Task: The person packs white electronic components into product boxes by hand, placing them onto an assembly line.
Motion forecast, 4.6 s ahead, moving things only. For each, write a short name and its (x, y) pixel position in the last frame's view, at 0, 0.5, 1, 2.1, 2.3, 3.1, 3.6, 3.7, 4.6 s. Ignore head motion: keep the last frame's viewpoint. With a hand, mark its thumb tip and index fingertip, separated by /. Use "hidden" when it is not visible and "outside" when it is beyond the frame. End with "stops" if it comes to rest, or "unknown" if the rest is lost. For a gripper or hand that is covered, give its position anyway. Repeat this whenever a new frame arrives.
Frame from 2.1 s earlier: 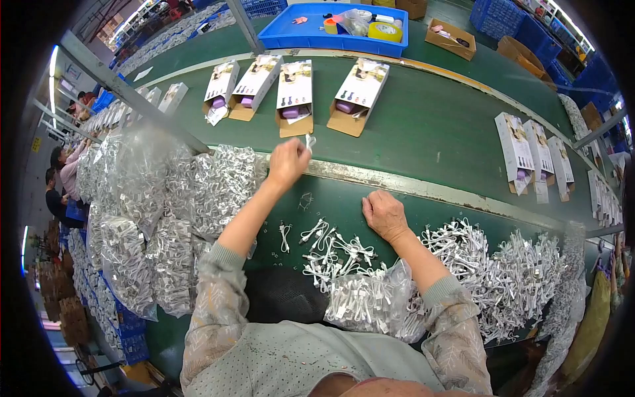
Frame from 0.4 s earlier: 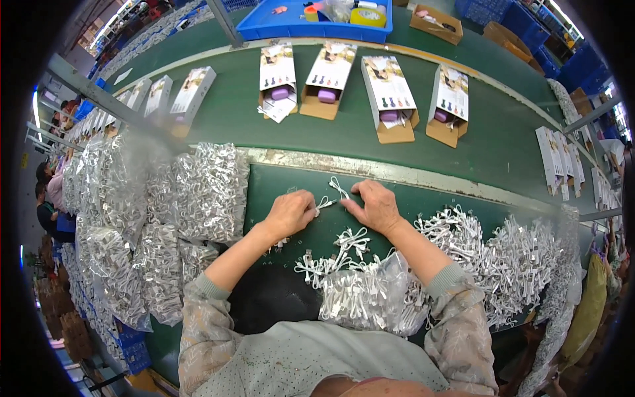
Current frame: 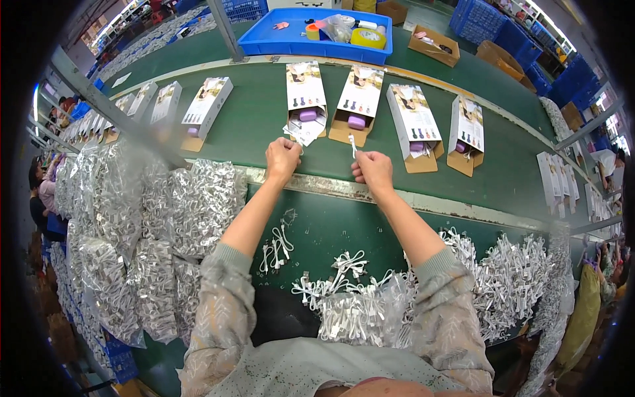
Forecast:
clear plastic bag of white cables: (365, 314) (365, 314) (345, 297) (252, 243) (268, 253) (210, 251) stops
coiled white cable: (299, 147) (343, 168) hidden hidden hidden hidden hidden hidden hidden
coiled white cable: (352, 145) (388, 144) hidden hidden hidden hidden hidden hidden hidden
coiled white cable: hidden hidden hidden hidden hidden (344, 181) (363, 147) (367, 141) (428, 167)
left hand: (298, 145)/(295, 151) (349, 169)/(342, 158) (302, 325)/(311, 291) (200, 251)/(200, 253) (227, 261)/(228, 261) (266, 196)/(267, 191) (335, 224)/(339, 219) (332, 215)/(334, 212) (293, 177)/(292, 183)
right hand: (358, 152)/(356, 163) (388, 148)/(395, 152) (397, 329)/(402, 310) (290, 307)/(295, 288) (342, 241)/(343, 234) (374, 188)/(375, 192) (382, 154)/(390, 157) (383, 154)/(394, 155) (392, 153)/(394, 154)

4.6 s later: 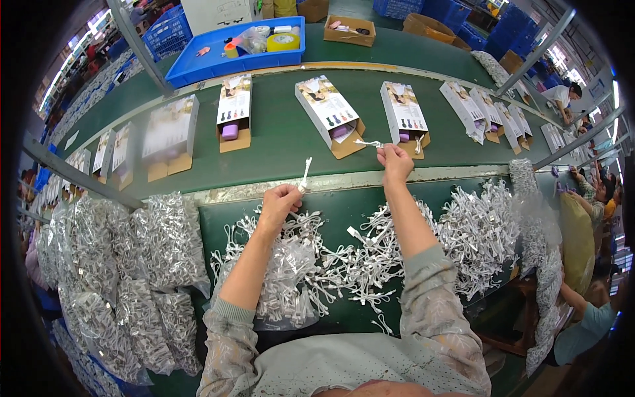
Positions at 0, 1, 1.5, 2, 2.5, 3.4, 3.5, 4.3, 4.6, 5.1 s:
coiled white cable: (306, 175) (307, 149) (345, 123) (345, 123) hidden hidden hidden hidden hidden hidden
coiled white cable: hidden hidden (307, 209) (262, 152) hidden hidden hidden hidden hidden hidden
coiled white cable: hidden hidden (337, 208) (309, 144) (385, 130) (385, 130) (385, 130) hidden hidden hidden
coiled white cable: hidden hidden hidden hidden (288, 221) (230, 186) (228, 182) (234, 150) stops
coiled white cable: hidden hidden hidden hidden hidden hidden hidden (271, 220) (268, 225) (235, 194)
coiled white cable: hidden hidden hidden hidden hidden hidden hidden (276, 220) (269, 214) (243, 160)
left hand: (300, 190)/(300, 196) (303, 146)/(302, 141) (288, 212)/(290, 207) (261, 163)/(262, 167) (304, 227)/(300, 219) (251, 181)/(253, 183) (248, 179)/(250, 179) (255, 207)/(267, 197) (255, 225)/(257, 218) (236, 207)/(236, 210)
right hand: (385, 144)/(386, 144) (331, 233)/(329, 225) (344, 223)/(344, 220) (315, 153)/(316, 161) (334, 226)/(324, 220) (308, 164)/(310, 171) (306, 158)/(308, 165) (302, 225)/(307, 219) (294, 213)/(297, 211) (258, 166)/(259, 170)

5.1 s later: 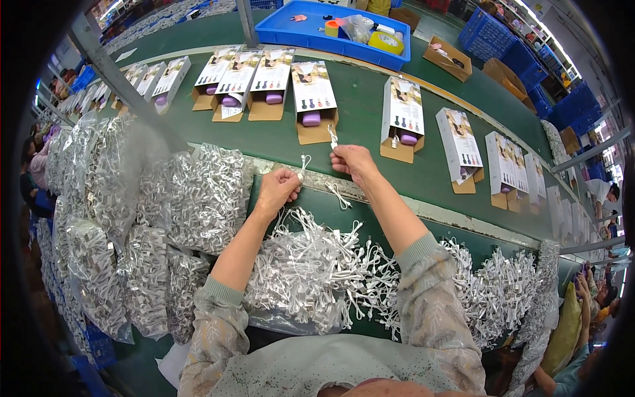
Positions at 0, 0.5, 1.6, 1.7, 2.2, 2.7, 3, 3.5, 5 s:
coiled white cable: (304, 166) (300, 124) hidden hidden hidden hidden hidden hidden hidden
coiled white cable: (332, 137) (420, 148) (420, 148) (420, 148) hidden hidden hidden hidden hidden
coiled white cable: (339, 197) (339, 197) (346, 163) (336, 145) (346, 124) hidden hidden hidden hidden
coiled white cable: hidden hidden (304, 160) (294, 143) (301, 106) (335, 105) (335, 105) (335, 105) hidden
coiled white cable: hidden hidden hidden hidden hidden hidden (345, 228) (357, 157) hidden
small bunch of white cables: hidden hidden hidden hidden hidden hidden (317, 216) (332, 176) (312, 172)
coiled white cable: hidden hidden hidden hidden hidden hidden hidden (338, 195) (336, 209)
left hand: (300, 179)/(298, 182) (300, 134)/(297, 140) (293, 175)/(292, 174) (289, 159)/(288, 161) (301, 115)/(302, 117) (328, 247)/(332, 225) (312, 214)/(313, 210) (322, 161)/(322, 165) (297, 166)/(302, 164)
right hand: (334, 148)/(333, 152) (362, 191)/(373, 203) (356, 181)/(353, 186) (346, 160)/(342, 165) (352, 122)/(352, 126) (350, 266)/(348, 249) (360, 240)/(368, 242) (364, 177)/(365, 183) (359, 134)/(365, 132)

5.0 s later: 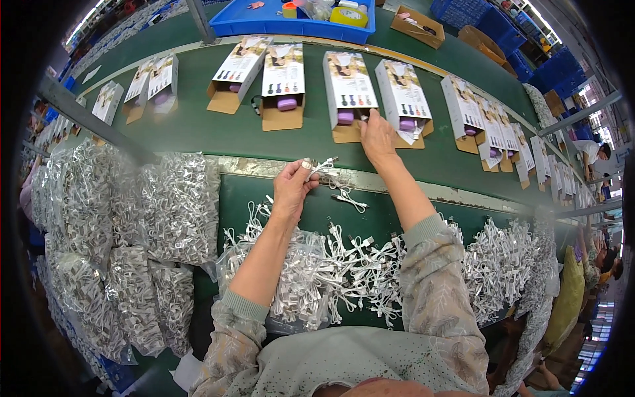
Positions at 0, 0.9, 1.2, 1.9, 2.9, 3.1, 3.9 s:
small bunch of white cables: (321, 169) (313, 166) (310, 165) (292, 158) (291, 156) (282, 157) (280, 158)
coiled white cable: hidden (346, 111) (357, 119) (357, 119) (357, 119) hidden hidden
coiled white cable: hidden hidden hidden (345, 102) (419, 123) stops
coiled white cable: (351, 201) (351, 201) (351, 201) (351, 201) (346, 97) hidden hidden
coiled white cable: hidden hidden hidden (326, 179) (326, 179) (326, 179) (320, 106)
left hand: (306, 164)/(309, 161) (305, 164)/(306, 160) (307, 163)/(309, 159) (298, 162)/(299, 157) stops
right hand: (362, 124)/(367, 122) (344, 116)/(347, 113) (333, 156)/(333, 152) (348, 118)/(355, 113) (348, 103)/(352, 103) (346, 142)/(353, 137) (311, 126)/(317, 122)

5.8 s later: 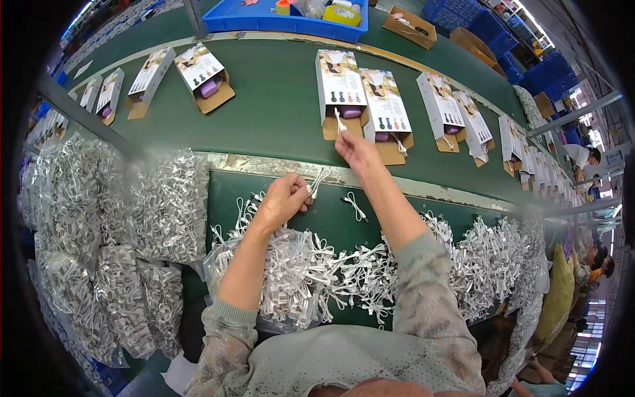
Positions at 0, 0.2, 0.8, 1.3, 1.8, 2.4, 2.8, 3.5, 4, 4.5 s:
coiled white cable: (355, 206) (355, 206) (306, 135) (300, 101) hidden hidden hidden hidden hidden hidden
coiled white cable: (317, 183) (316, 171) (286, 154) (294, 155) (299, 158) (297, 114) hidden hidden hidden hidden
coiled white cable: hidden hidden hidden hidden hidden hidden hidden (337, 255) (385, 260) (362, 139)
coiled white cable: hidden hidden hidden hidden hidden hidden hidden hidden (355, 270) (337, 223)
left hand: (306, 189)/(304, 194) (304, 180)/(304, 184) (286, 164)/(288, 167) (291, 166)/(292, 169) (295, 168)/(296, 169) (279, 167)/(278, 161) (285, 167)/(285, 163) (325, 274)/(318, 256) (352, 266)/(348, 267) (334, 215)/(331, 217)
right hand: (344, 135)/(340, 137) (347, 140)/(352, 150) (326, 142)/(329, 143) (311, 105)/(315, 107) (323, 118)/(328, 108) (310, 120)/(311, 118) (308, 119)/(307, 116) (353, 264)/(356, 249) (392, 266)/(394, 264) (360, 142)/(361, 142)

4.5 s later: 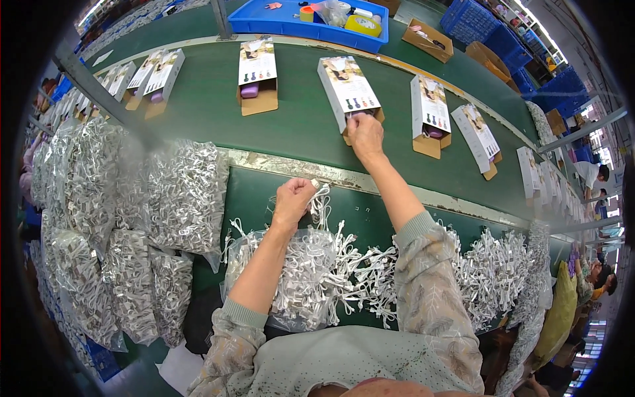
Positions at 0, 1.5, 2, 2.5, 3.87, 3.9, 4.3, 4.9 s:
coiled white cable: (320, 196) (259, 193) (253, 125) hidden (513, 126) stops
coiled white cable: hidden hidden hidden hidden (376, 174) (375, 172) (363, 101) (394, 98)
coiled white cable: hidden (328, 208) (328, 208) (328, 208) (412, 195) (411, 196) (405, 195) (436, 112)
left hand: (315, 185)/(313, 187) (271, 181)/(271, 178) (251, 127)/(248, 130) (335, 111)/(340, 100) (375, 175)/(369, 173) (374, 172)/(368, 170) (365, 103)/(363, 102) (419, 207)/(412, 188)
right hand: (350, 118)/(353, 119) (328, 195)/(331, 192) (380, 217)/(382, 215) (397, 182)/(401, 180) (421, 190)/(420, 182) (419, 189)/(420, 182) (414, 196)/(413, 183) (437, 113)/(438, 120)

